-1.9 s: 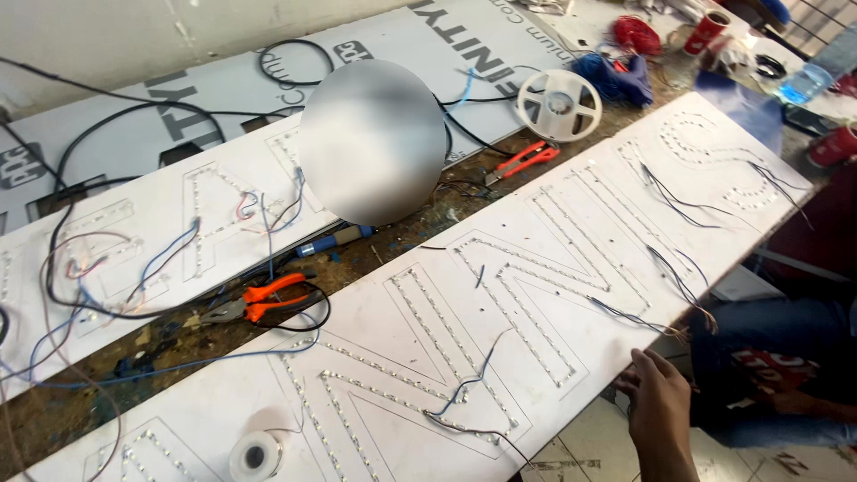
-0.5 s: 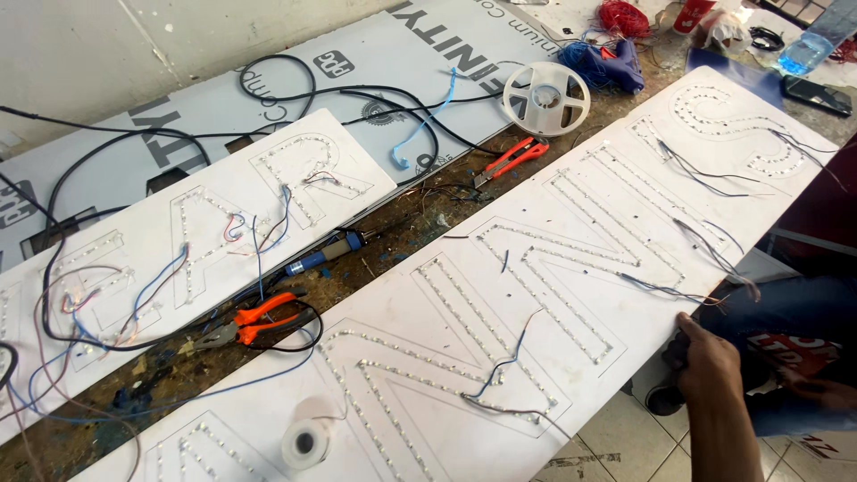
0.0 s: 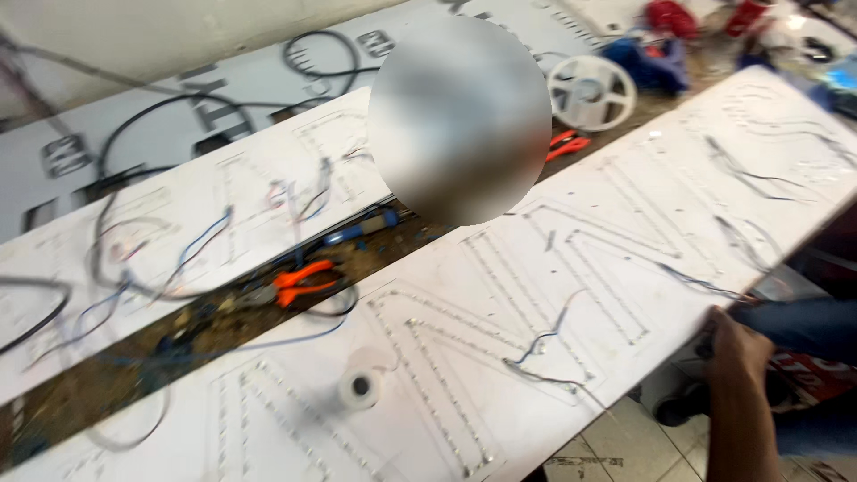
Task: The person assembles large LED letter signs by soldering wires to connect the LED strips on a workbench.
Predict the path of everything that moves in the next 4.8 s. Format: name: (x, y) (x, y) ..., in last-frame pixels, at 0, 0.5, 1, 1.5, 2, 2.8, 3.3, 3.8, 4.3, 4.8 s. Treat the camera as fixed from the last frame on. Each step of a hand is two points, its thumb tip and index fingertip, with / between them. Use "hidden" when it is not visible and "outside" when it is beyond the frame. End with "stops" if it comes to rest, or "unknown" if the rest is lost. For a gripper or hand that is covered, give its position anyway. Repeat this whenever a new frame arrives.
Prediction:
short blue wire: hidden hidden hidden (467, 407) (455, 448) outside outside outside outside outside
short blue wire: hidden hidden hidden (458, 395) (477, 426) outside outside outside (376, 477) (412, 473)
right hand: (712, 309)/(709, 322) (537, 375)/(531, 374) outside (477, 383)/(466, 407) (457, 419)/(440, 441) (407, 469)/outside outside outside (372, 457)/(376, 475) (390, 449)/(400, 477)

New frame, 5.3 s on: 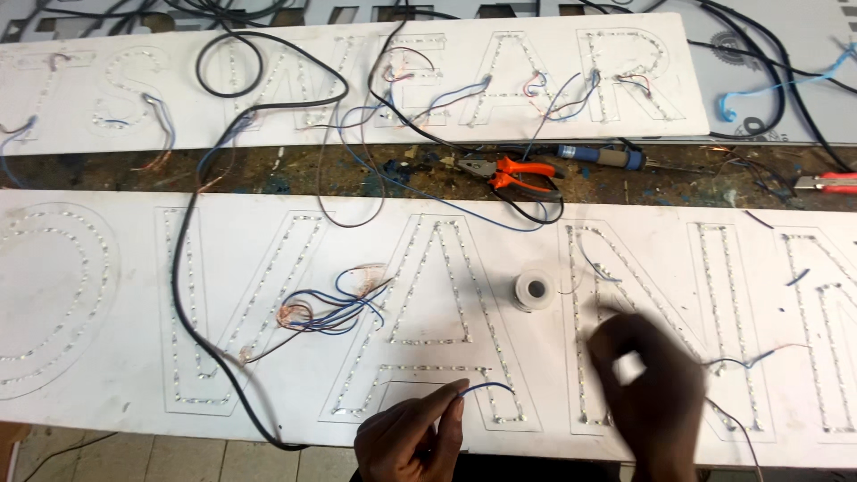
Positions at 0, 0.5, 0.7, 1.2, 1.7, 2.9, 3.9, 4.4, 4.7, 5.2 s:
short blue wire: (475, 388) (516, 414) (521, 415) (495, 400) (514, 407) (485, 346) (464, 371) (468, 371) (444, 355) (456, 355)
left hand: (457, 398)/(463, 383) (491, 415)/(499, 404) (493, 418)/(497, 402) (473, 416)/(479, 394) (487, 411)/(502, 410) (482, 354)/(490, 347) (469, 384)/(466, 376) (469, 380)/(467, 378) (443, 368)/(444, 358) (455, 350)/(463, 366)
right hand: (595, 335)/(603, 361) (547, 407)/(539, 412) (589, 381)/(570, 406) (540, 394)/(544, 393) (540, 403)/(555, 402) (583, 277)/(590, 290) (491, 375)/(493, 391) (495, 413)/(499, 377) (702, 465)/(631, 425) (780, 303)/(781, 292)

